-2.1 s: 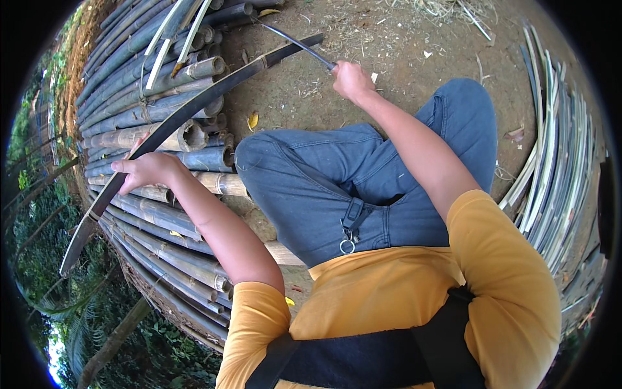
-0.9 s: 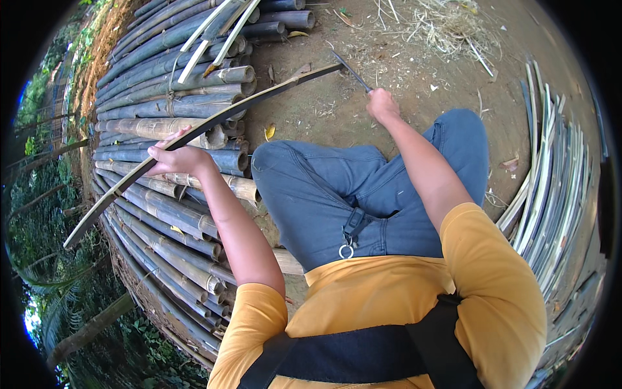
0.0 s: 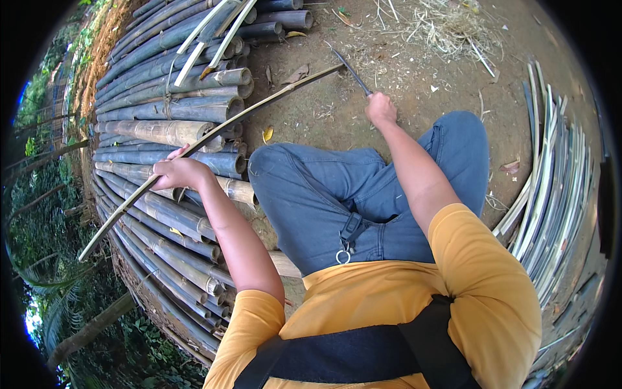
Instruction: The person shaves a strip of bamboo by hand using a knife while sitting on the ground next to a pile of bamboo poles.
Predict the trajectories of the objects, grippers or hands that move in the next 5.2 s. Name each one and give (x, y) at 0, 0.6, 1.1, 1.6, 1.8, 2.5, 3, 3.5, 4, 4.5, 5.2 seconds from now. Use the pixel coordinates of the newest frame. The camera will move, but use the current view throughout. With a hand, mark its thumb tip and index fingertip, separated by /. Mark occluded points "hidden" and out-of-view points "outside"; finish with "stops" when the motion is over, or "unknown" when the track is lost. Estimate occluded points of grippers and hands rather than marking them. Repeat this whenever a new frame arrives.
long bamboo strip: (210, 135) (206, 137) (208, 137) (205, 138) (206, 139) (209, 139) (206, 143) (206, 142) (207, 141) (211, 144) (180, 157)
long knife with wooden handle: (357, 77) (310, 92) (356, 77) (309, 91) (314, 90) (357, 73) (316, 91) (358, 81) (342, 85) (366, 75) (298, 105)
left hand: (158, 164)/(158, 167) (158, 162)/(157, 166) (158, 165)/(158, 170) (156, 167)/(156, 169) (154, 168)/(157, 168) (154, 172)/(159, 172) (155, 169)/(155, 171) (155, 167)/(150, 170) (159, 165)/(154, 171) (161, 170)/(159, 173) (168, 147)/(159, 156)
right hand: (369, 96)/(374, 100) (336, 113)/(338, 113) (370, 98)/(373, 100) (337, 113)/(340, 115) (342, 111)/(345, 113) (372, 88)/(378, 91) (346, 111)/(350, 112) (375, 95)/(382, 98) (362, 105)/(367, 106) (381, 97)/(387, 100) (338, 135)/(340, 134)

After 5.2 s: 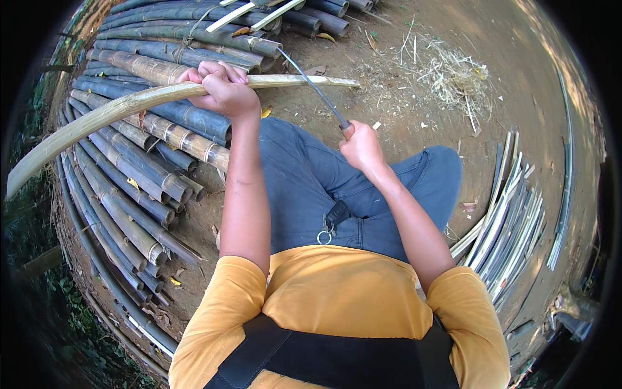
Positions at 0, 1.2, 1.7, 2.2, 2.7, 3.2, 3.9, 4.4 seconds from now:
long bamboo strip: (219, 86) (231, 42) (202, 43) (203, 76) (200, 79) (208, 82) (206, 88) (215, 82)
long knife with wooden handle: (322, 95) (333, 79) (330, 66) (325, 76) (369, 90) (314, 85) (359, 75) (334, 80)
left hand: (212, 70)/(198, 74) (242, 36)/(240, 22) (164, 25)/(175, 22) (171, 57)/(181, 57) (165, 70)/(182, 69) (151, 73)/(173, 71) (145, 79)/(176, 80) (150, 61)/(175, 67)
right hand: (346, 133)/(347, 133) (353, 121)/(355, 124) (352, 123)/(355, 121) (343, 117)/(346, 118) (376, 107)/(382, 110) (343, 129)/(346, 129) (368, 113)/(372, 115) (346, 115)/(350, 116)

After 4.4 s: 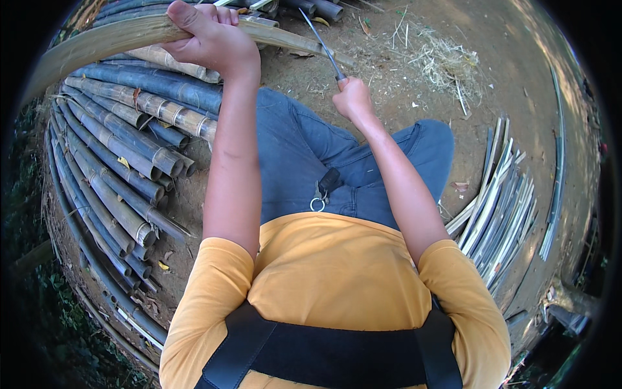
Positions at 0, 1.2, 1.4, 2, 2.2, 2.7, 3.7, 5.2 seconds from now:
long bamboo strip: (222, 27) (212, 31) (212, 38) (199, 47) (201, 38) (245, 3) outside (243, 16)
long knife with wooden handle: (328, 53) (352, 66) (322, 65) (337, 66) (329, 57) (333, 52) stops
left hand: (167, 3)/(186, 13) (145, 23)/(151, 28) (127, 43)/(145, 43) (122, 60)/(148, 50) (125, 46)/(156, 38) outside outside outside/(188, 11)
right hand: (339, 86)/(343, 88) (356, 95)/(358, 98) (338, 98)/(341, 100) (344, 102)/(348, 102) (340, 98)/(343, 96) (347, 110)/(352, 109) (340, 109)/(348, 109) (345, 78)/(346, 81)

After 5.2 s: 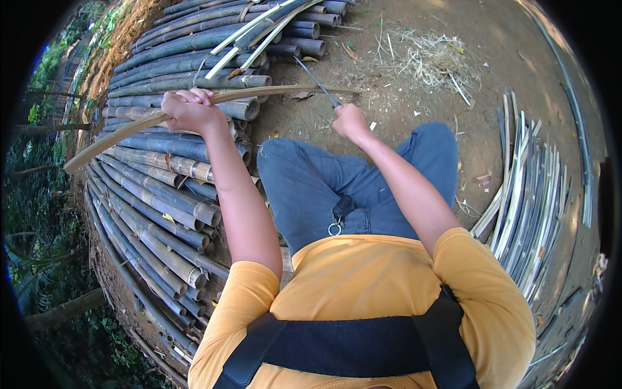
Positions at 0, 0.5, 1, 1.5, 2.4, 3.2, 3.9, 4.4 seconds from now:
long bamboo strip: (225, 96) (224, 94) (222, 100) (224, 110) (229, 102) (226, 105) stops
long knife with wooden handle: (323, 88) (341, 95) (307, 105) (318, 99) (321, 104) (342, 99) (358, 100) (356, 101)
left hand: (168, 94)/(184, 104) (172, 91)/(186, 101) (158, 104)/(172, 111) (158, 122)/(171, 126) (147, 111)/(160, 110) (148, 113)/(164, 113) (148, 112)/(166, 117) (151, 115)/(166, 121)
right hand: (337, 112)/(340, 114) (352, 114)/(354, 119) (330, 135)/(333, 136) (335, 123)/(338, 126) (341, 131)/(342, 131) (352, 121)/(355, 123) (366, 116)/(369, 120) (365, 121)/(366, 123)

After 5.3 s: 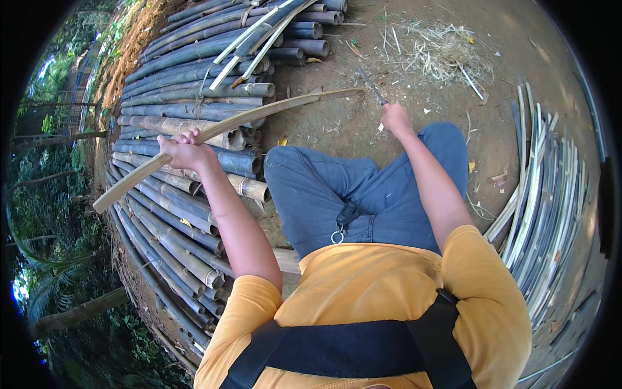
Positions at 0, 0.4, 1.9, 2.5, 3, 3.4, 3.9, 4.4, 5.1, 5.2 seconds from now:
long bamboo strip: (224, 125) (215, 105) (173, 125) (262, 103) (262, 121) (255, 123) (275, 114) (276, 111) (272, 108) (271, 108)
long knife with wooden handle: (374, 89) (398, 90) (399, 95) (381, 84) (345, 110) (348, 104) (327, 99) (355, 95) (334, 101) (324, 106)
left hand: (158, 138)/(174, 141) (179, 102)/(175, 101) (94, 140)/(113, 140) (172, 124)/(196, 127) (198, 137)/(218, 142) (194, 139)/(215, 144) (203, 138)/(223, 145) (202, 137)/(217, 147) (198, 137)/(210, 145) (197, 137)/(209, 144)
right hand: (386, 107)/(390, 113) (392, 118)/(396, 116) (393, 119)/(399, 116) (390, 121)/(394, 121) (365, 144)/(368, 139) (369, 140)/(373, 135) (353, 131)/(358, 130) (374, 127)/(378, 127) (358, 131)/(361, 128) (353, 137)/(355, 133)

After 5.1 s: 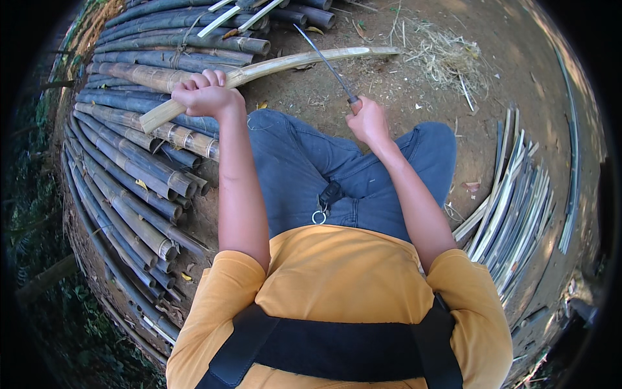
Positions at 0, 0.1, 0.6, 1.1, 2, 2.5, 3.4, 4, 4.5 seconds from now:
long bamboo strip: (277, 64) (276, 64) (275, 68) (273, 72) (271, 76) (270, 74) (271, 67) (274, 70) (277, 74)
long knife with wooden handle: (335, 74) (324, 77) (320, 76) (324, 70) (333, 66) (353, 63) (346, 58) (385, 48) (339, 69)
left hand: (180, 83)/(193, 94) (179, 82)/(192, 93) (181, 84)/(194, 94) (183, 90)/(198, 100) (187, 93)/(200, 102) (188, 91)/(202, 101) (189, 76)/(203, 90) (195, 82)/(209, 95) (194, 89)/(213, 105)
right hand: (354, 110)/(356, 107) (348, 115)/(350, 111) (347, 105)/(349, 105) (351, 96)/(355, 98) (357, 83)/(362, 83) (378, 84)/(382, 86) (372, 83)/(374, 84) (400, 70)/(405, 75) (373, 96)/(376, 99)

